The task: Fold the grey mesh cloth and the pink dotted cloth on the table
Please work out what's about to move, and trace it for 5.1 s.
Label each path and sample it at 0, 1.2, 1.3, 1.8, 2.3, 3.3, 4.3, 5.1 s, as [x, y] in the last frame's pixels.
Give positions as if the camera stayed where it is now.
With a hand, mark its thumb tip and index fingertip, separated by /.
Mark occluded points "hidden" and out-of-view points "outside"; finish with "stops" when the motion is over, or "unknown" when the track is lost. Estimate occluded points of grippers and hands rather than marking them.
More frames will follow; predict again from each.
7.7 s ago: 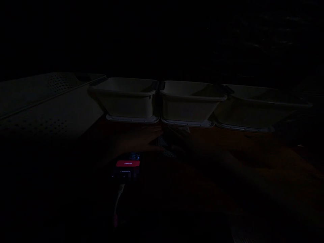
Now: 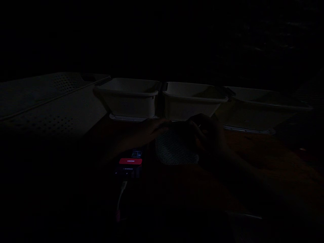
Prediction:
left hand: [167, 129]/[172, 122] [166, 131]/[168, 131] [165, 133]/[167, 133] [168, 134]/[168, 134] [167, 132]/[168, 131] [164, 128]/[165, 127] [164, 129]/[165, 128] [164, 126]/[164, 126]
right hand: [189, 123]/[187, 126] [187, 126]/[186, 113] [181, 131]/[176, 118] [179, 134]/[173, 132] [184, 131]/[182, 131] [194, 126]/[190, 125] [176, 138]/[172, 125] [190, 129]/[187, 125]

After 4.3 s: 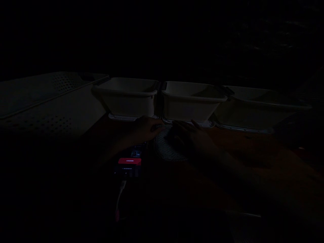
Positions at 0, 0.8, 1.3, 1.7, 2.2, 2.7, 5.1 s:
grey mesh cloth: [171, 142] [172, 141] [172, 140] [173, 138] [174, 135] [175, 134] [173, 122]
left hand: [163, 128]/[165, 128] [163, 126]/[164, 125] [163, 125]/[163, 124] [164, 123]/[164, 122] [164, 118]/[163, 120] stops
right hand: [176, 137]/[171, 124] [189, 129]/[186, 124] [187, 124]/[188, 128] [189, 120]/[190, 124] [181, 125]/[179, 126] [183, 126]/[180, 127] [185, 123]/[184, 119]

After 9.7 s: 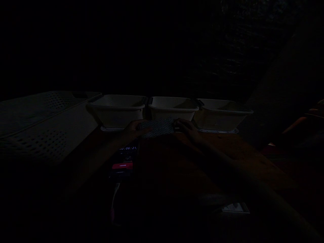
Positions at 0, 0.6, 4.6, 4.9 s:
left hand: [153, 128]/[152, 124] [153, 129]/[152, 124] [154, 130]/[151, 124] [156, 138]/[149, 117]
right hand: [176, 123]/[174, 127] [168, 132]/[174, 138] unknown

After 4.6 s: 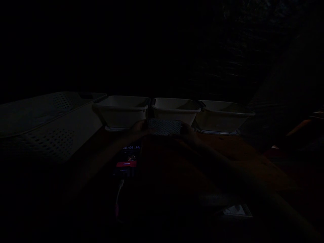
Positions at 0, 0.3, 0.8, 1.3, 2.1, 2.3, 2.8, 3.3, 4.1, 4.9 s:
grey mesh cloth: [165, 128] [161, 129] [162, 128] [162, 125] [161, 128] [162, 134] [164, 136] [164, 138] [162, 138] [160, 144]
left hand: [157, 130]/[154, 125] [159, 138]/[152, 117] [157, 137]/[155, 120] [153, 132]/[153, 120] unknown

